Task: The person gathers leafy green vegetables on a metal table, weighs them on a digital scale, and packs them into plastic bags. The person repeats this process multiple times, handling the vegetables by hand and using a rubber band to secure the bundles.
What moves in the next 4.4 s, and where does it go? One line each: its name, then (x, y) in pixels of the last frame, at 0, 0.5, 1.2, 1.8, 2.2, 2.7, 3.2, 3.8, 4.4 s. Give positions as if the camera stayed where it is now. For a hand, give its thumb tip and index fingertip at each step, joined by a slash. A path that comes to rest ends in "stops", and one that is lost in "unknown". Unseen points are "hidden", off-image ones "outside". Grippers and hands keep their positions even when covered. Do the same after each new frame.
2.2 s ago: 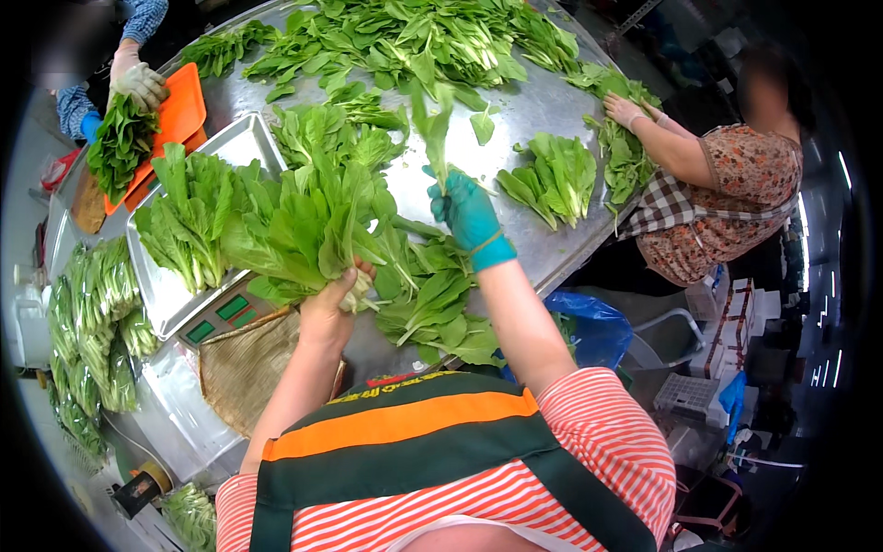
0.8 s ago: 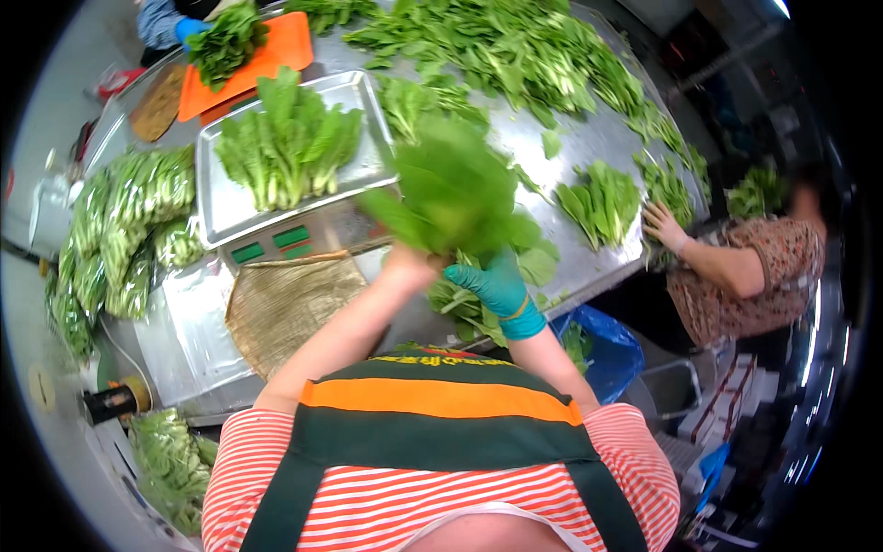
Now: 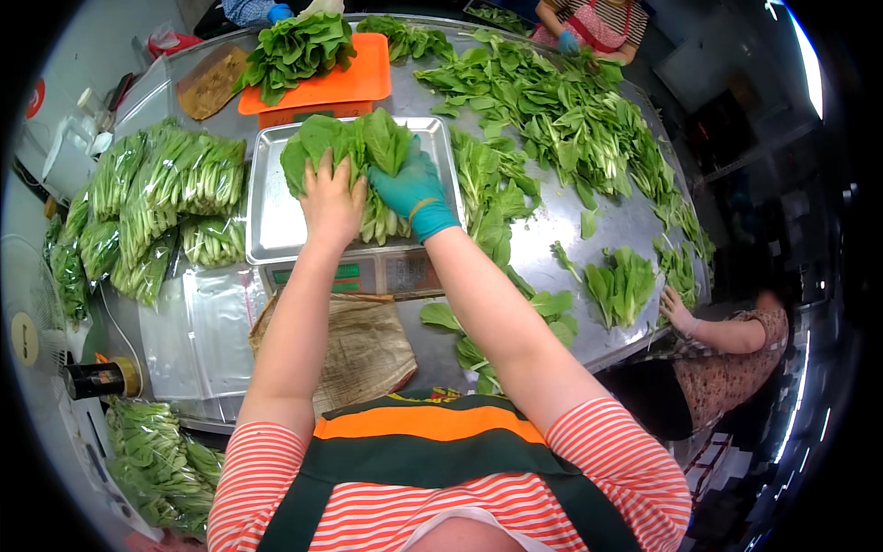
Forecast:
large bunch of bok choy: (362, 168) (383, 175) (383, 175) (367, 174) (360, 173) (371, 346) (330, 328) (381, 340) (372, 353)
brown woven wrapping sheet: (345, 348) (345, 348) (345, 348) (345, 348) (345, 348) (345, 348) (345, 348) (345, 348) (362, 371)
left hand: (361, 181)/(345, 156) (362, 239)/(349, 201) (422, 381)/(424, 331) (295, 186)/(276, 187) (360, 172)/(358, 173) (371, 359)/(356, 327) (327, 365)/(310, 316) (363, 353)/(361, 328) (370, 426)/(374, 408)
right hand: (370, 171)/(419, 133) (454, 222)/(486, 182) (517, 325)/(525, 298) (433, 189)/(444, 181) (362, 183)/(360, 164) (389, 373)/(367, 327) (344, 355)/(320, 335) (409, 342)/(398, 304) (385, 371)/(352, 308)

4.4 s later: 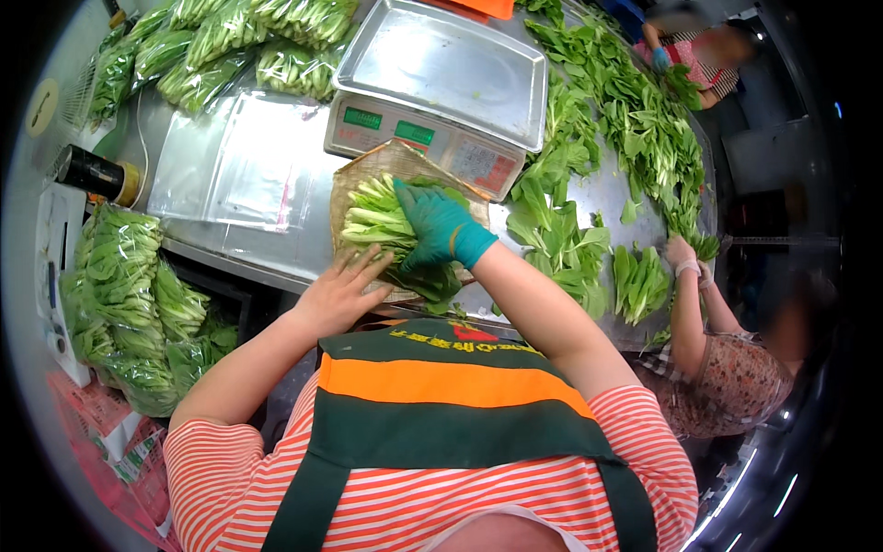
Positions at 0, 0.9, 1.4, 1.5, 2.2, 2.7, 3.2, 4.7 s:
large bunch of bok choy: (403, 232) (404, 236) (370, 238) (369, 239) (369, 235) (369, 232) (353, 216) (338, 177)
brown woven wrapping sheet: (407, 221) (394, 242) (377, 235) (377, 236) (374, 239) (372, 238) (365, 223) (366, 205)
clear plastic bag: hidden (254, 161) (262, 163) (263, 166) (254, 168) (250, 168) (306, 233) (330, 187)
left hand: (372, 305)/(385, 286) (388, 244)/(383, 235) (277, 174)/(269, 172) (273, 180)/(268, 179) (275, 191)/(269, 191) (265, 182)/(258, 185) (314, 187)/(316, 179) (366, 267)/(371, 260)
right hand: (406, 259)/(401, 182) (392, 237)/(411, 226) (394, 282)/(406, 215) (395, 284)/(406, 216) (396, 278)/(407, 212) (398, 277)/(407, 213) (383, 255)/(385, 193) (371, 227)/(373, 175)

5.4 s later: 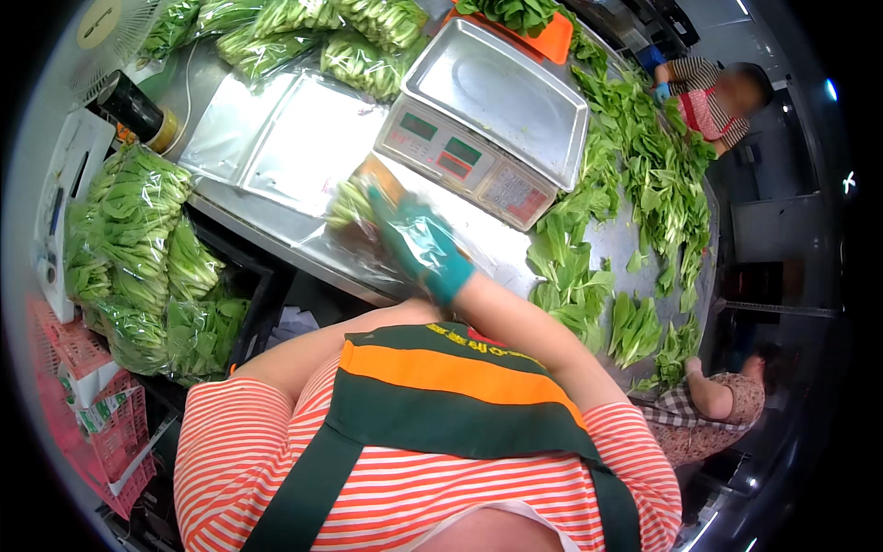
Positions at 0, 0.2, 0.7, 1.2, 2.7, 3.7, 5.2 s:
large bunch of bok choy: (366, 214) (369, 222) (487, 198) (510, 174) (498, 105) (502, 106) (484, 132)
brown woven wrapping sheet: (386, 214) (391, 207) (435, 214) (629, 179) (575, 245) stops
clear plastic bag: (393, 228) (399, 234) (468, 209) (501, 188) (488, 138) (489, 134) (472, 138)
left hand: (463, 319)/(467, 318) (454, 307)/(459, 306) (421, 179)/(444, 213) (444, 149)/(459, 187) (429, 196)/(434, 215) (396, 145)/(420, 108) (418, 197)/(357, 94)
right hand: (379, 226)/(384, 191) (402, 237)/(405, 194) (528, 186)/(513, 170) (658, 269)/(665, 250) (500, 136)/(505, 114) (606, 278)/(616, 252) (557, 154)/(541, 132)

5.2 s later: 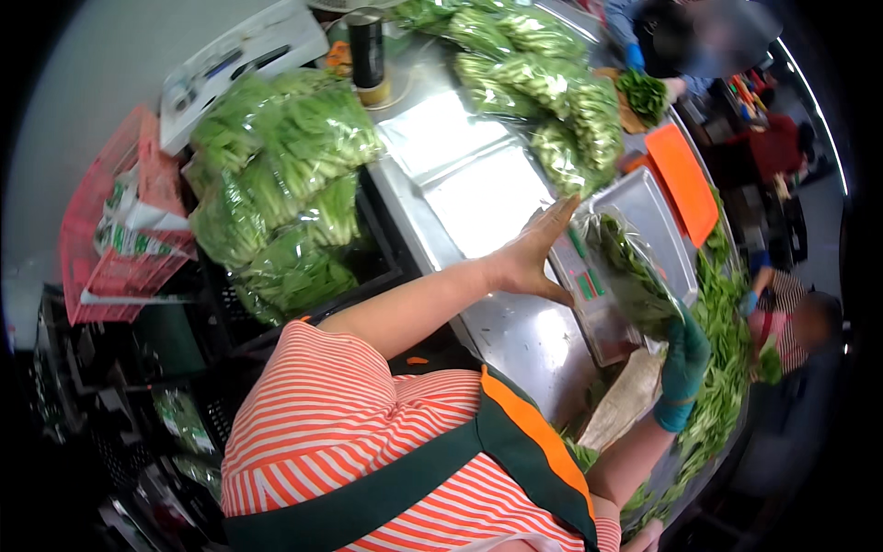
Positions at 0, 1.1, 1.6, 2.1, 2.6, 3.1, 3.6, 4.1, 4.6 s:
brown woven wrapping sheet: (624, 400) (642, 343) (545, 340) (562, 340) stops
medium bunch of bok choy: (636, 488) (636, 488) (636, 488) (623, 494) (638, 490) (578, 370) (688, 261) (650, 253) (665, 266)
left hand: (565, 296)/(574, 194) (449, 203)/(449, 164) (502, 349)/(540, 329) (487, 340)/(528, 319) (533, 358)/(574, 338) (553, 379)/(579, 367) (685, 281)/(669, 269) (652, 254)/(634, 193) (633, 360)/(664, 355)
right hand: (672, 321)/(670, 299) (579, 381)/(593, 365) (590, 481)/(616, 505) (606, 484)/(615, 498) (625, 482)/(630, 484) (589, 380)/(598, 362) (672, 284)/(665, 278) (662, 417)/(667, 422) (661, 409)/(674, 409)

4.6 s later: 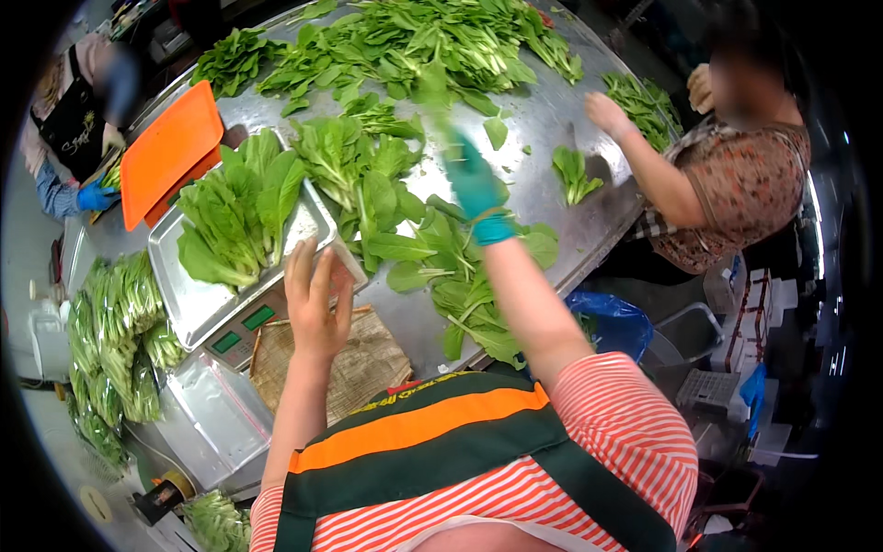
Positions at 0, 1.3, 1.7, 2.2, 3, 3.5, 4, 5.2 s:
loose handful of bok choy: hidden (481, 46) (463, 55) (507, 68) (526, 215) stops
small bunch of bok choy: hidden hidden hidden hidden hidden (443, 251) (413, 248) (395, 254)
left hand: (344, 277)/(327, 242) (292, 231)/(287, 205) (292, 242)/(286, 213) (295, 229)/(288, 204) (430, 289)/(436, 260) (442, 276)/(442, 265) (428, 281)/(417, 256) (426, 278)/(430, 269)
right hand: (446, 162)/(452, 133) (458, 100)/(489, 60) (482, 75)/(480, 51) (538, 94)/(532, 71) (508, 241)/(515, 247) (466, 289)/(459, 291) (439, 284)/(436, 290) (501, 262)/(491, 266)

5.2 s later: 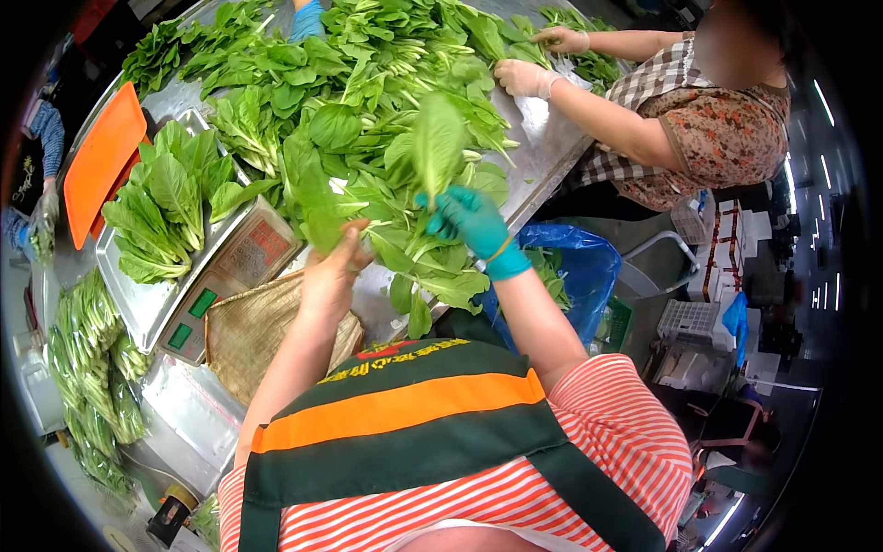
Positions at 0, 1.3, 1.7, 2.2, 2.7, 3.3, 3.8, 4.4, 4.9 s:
small bunch of bok choy: (320, 210) (318, 207) (295, 224) (296, 232) (289, 236) (309, 224) (331, 219) (277, 245) (319, 212)
left hand: (355, 229)/(361, 220) (341, 248)/(341, 232) (323, 240)/(325, 242) (320, 242)/(328, 245) (310, 241)/(322, 245) (348, 245)/(336, 226) (354, 253)/(357, 239) (322, 249)/(324, 244) (360, 254)/(355, 228)
right hand: (437, 202)/(427, 208) (422, 200)/(423, 197) (414, 200)/(418, 192) (432, 196)/(428, 188) (458, 170)/(451, 160) (370, 255)/(365, 251) (452, 132)/(441, 125) (457, 140)/(444, 137) (418, 161)/(412, 163)

